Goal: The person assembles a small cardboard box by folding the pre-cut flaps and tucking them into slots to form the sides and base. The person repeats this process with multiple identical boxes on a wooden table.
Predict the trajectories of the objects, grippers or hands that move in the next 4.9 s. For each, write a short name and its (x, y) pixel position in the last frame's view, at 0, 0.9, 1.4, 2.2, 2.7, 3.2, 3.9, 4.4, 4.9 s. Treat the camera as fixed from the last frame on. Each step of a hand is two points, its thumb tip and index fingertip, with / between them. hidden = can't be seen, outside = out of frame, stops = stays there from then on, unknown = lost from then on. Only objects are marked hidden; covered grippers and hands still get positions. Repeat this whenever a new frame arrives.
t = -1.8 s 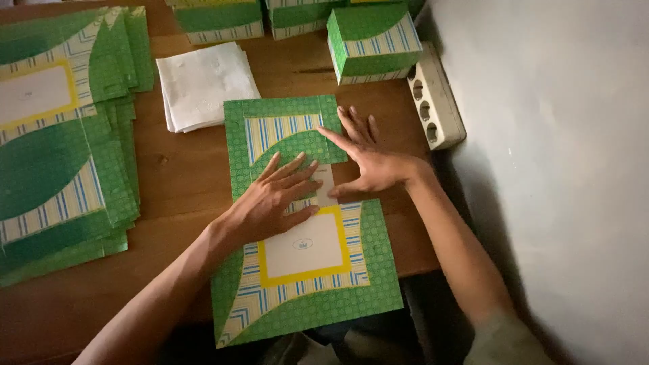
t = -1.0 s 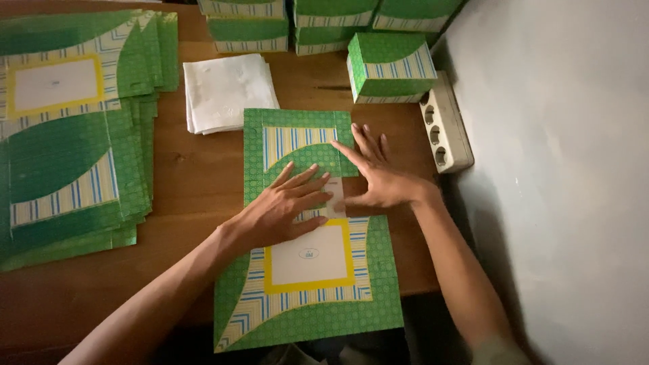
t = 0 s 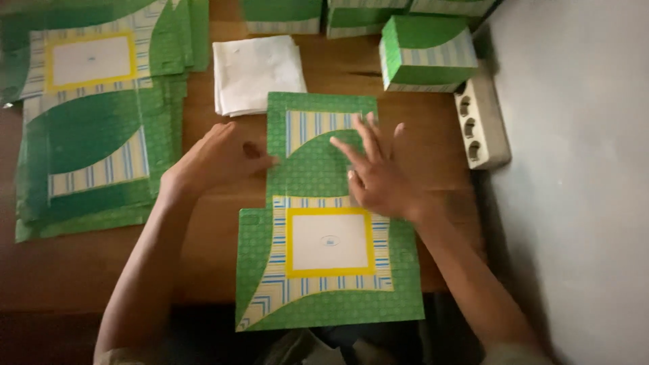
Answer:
left hand: (271, 161)/(256, 167) (286, 142)/(274, 121) (297, 159)/(290, 137) (288, 182)/(296, 159) (285, 180)/(282, 153) (286, 202)/(283, 153) (279, 180)/(282, 152) (286, 172)/(282, 148) (275, 184)/(282, 151)
right hand: (348, 174)/(326, 139) (351, 182)/(319, 151) (350, 182)/(321, 152) (309, 202)/(296, 161) (309, 203)/(293, 174) stops

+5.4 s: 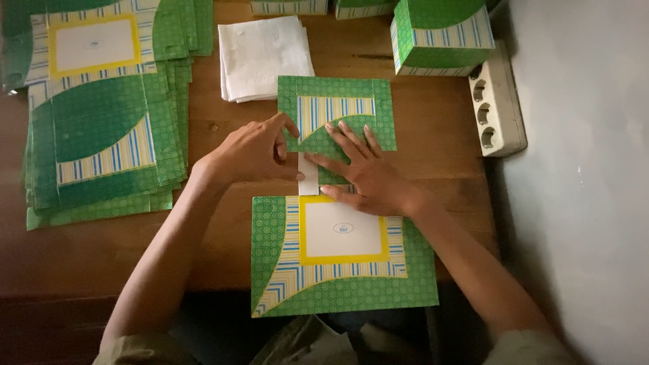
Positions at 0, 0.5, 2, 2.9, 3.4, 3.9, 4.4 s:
green patterned cardboard box blank: (341, 191) (341, 190) (346, 176) (344, 134) (337, 171) (336, 180) (336, 181)
left hand: (289, 177)/(295, 136) (295, 167)/(295, 135) (307, 139)/(311, 131) (282, 116)/(281, 119) (300, 151)/(276, 164) (312, 162)/(286, 172) (314, 172)/(337, 136)
right hand: (321, 189)/(305, 158) (321, 188)/(305, 158) (414, 175)/(376, 158) (397, 129)/(396, 139) (379, 170)/(399, 186) (370, 169)/(406, 169) (412, 141)/(422, 134)

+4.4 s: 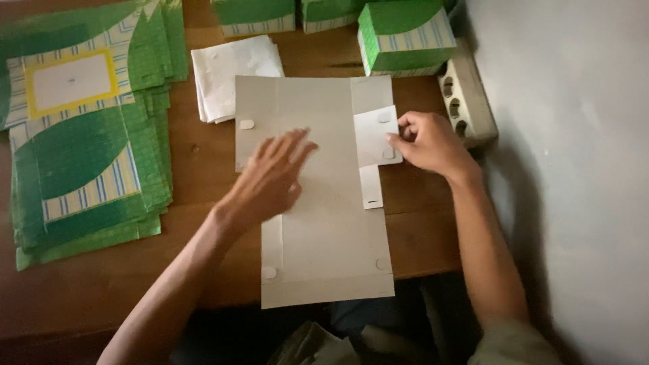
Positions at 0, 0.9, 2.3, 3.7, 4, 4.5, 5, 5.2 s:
green patterned cardboard box blank: (319, 189) (314, 213) stops
left hand: (296, 182)/(315, 146) (345, 215)/(336, 161) (342, 216)/(329, 167) (341, 214)/(330, 167) (341, 216)/(330, 168) (336, 197)/(326, 162) (268, 140)/(240, 117) (259, 139)/(227, 109)
right hand: (388, 143)/(397, 135) (344, 159)/(344, 153) (342, 151)/(346, 117) (344, 137)/(349, 114) (344, 159)/(350, 117) (345, 160)/(349, 114) (344, 146)/(347, 116) (344, 145)/(347, 114)

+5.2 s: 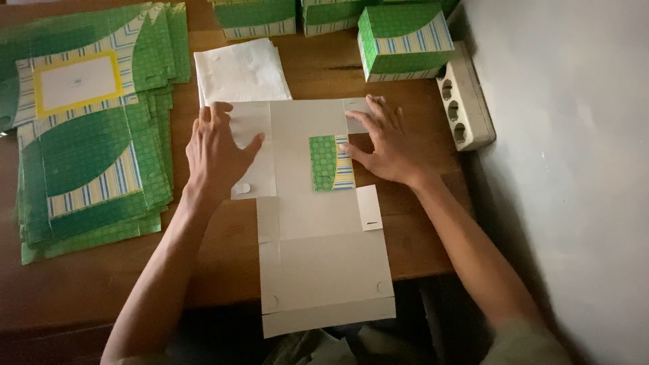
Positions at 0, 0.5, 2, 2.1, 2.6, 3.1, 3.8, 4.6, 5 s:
green patterned cardboard box blank: (313, 212) (313, 212) (341, 221) (344, 223) stops
left hand: (258, 139)/(228, 110) (252, 141)/(225, 110) (282, 150)/(271, 129) (273, 149)/(258, 126) (294, 170)/(283, 126) (301, 175)/(285, 129) (309, 175)/(283, 135) (297, 172)/(299, 134) (308, 200)/(302, 135)
right hand: (341, 146)/(345, 115) (342, 147)/(346, 116) (351, 160)/(321, 154) (346, 162)/(323, 154) (337, 169)/(308, 143) (331, 170)/(306, 149) (314, 166)/(304, 134) (314, 179)/(304, 149) (315, 178)/(305, 147)

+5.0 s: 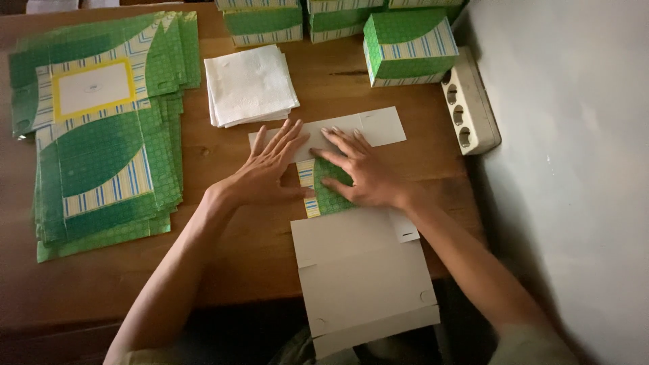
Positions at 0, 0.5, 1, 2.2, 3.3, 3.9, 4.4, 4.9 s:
left hand: (313, 202)/(308, 139) (311, 223)/(309, 137) (312, 193)/(308, 140) (315, 218)/(311, 138) (315, 193)/(313, 142) (315, 222)/(315, 139) (311, 181)/(312, 144) (318, 214)/(313, 145)

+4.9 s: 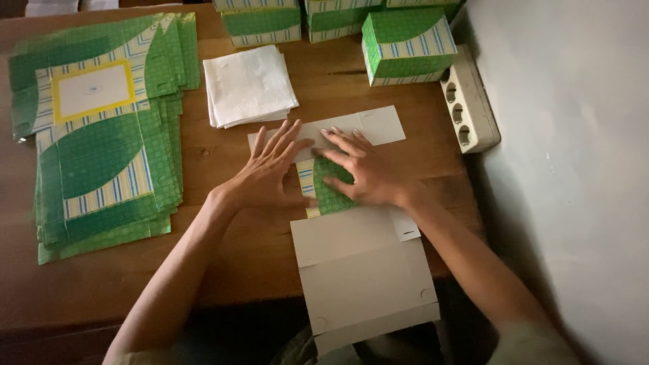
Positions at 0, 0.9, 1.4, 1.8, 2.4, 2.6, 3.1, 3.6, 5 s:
green patterned cardboard box blank: (352, 225) (353, 220) (417, 223) (413, 189) (320, 203) (322, 208) (319, 206) (324, 211) (319, 219)
left hand: (318, 213)/(312, 144) (228, 107)/(279, 108) (321, 176)/(336, 148) (316, 170)/(332, 150) (298, 145)/(294, 138) (292, 172)/(263, 131) (277, 184)/(241, 122) (261, 188)/(226, 132) (321, 182)/(319, 154)
right hand: (320, 180)/(315, 155) (356, 151)/(355, 153) (375, 126)/(363, 125) (379, 127)/(369, 124) (377, 117)/(385, 133) (378, 122)/(390, 140) (376, 123)/(379, 130) (383, 144)/(397, 123) (336, 154)/(337, 144)

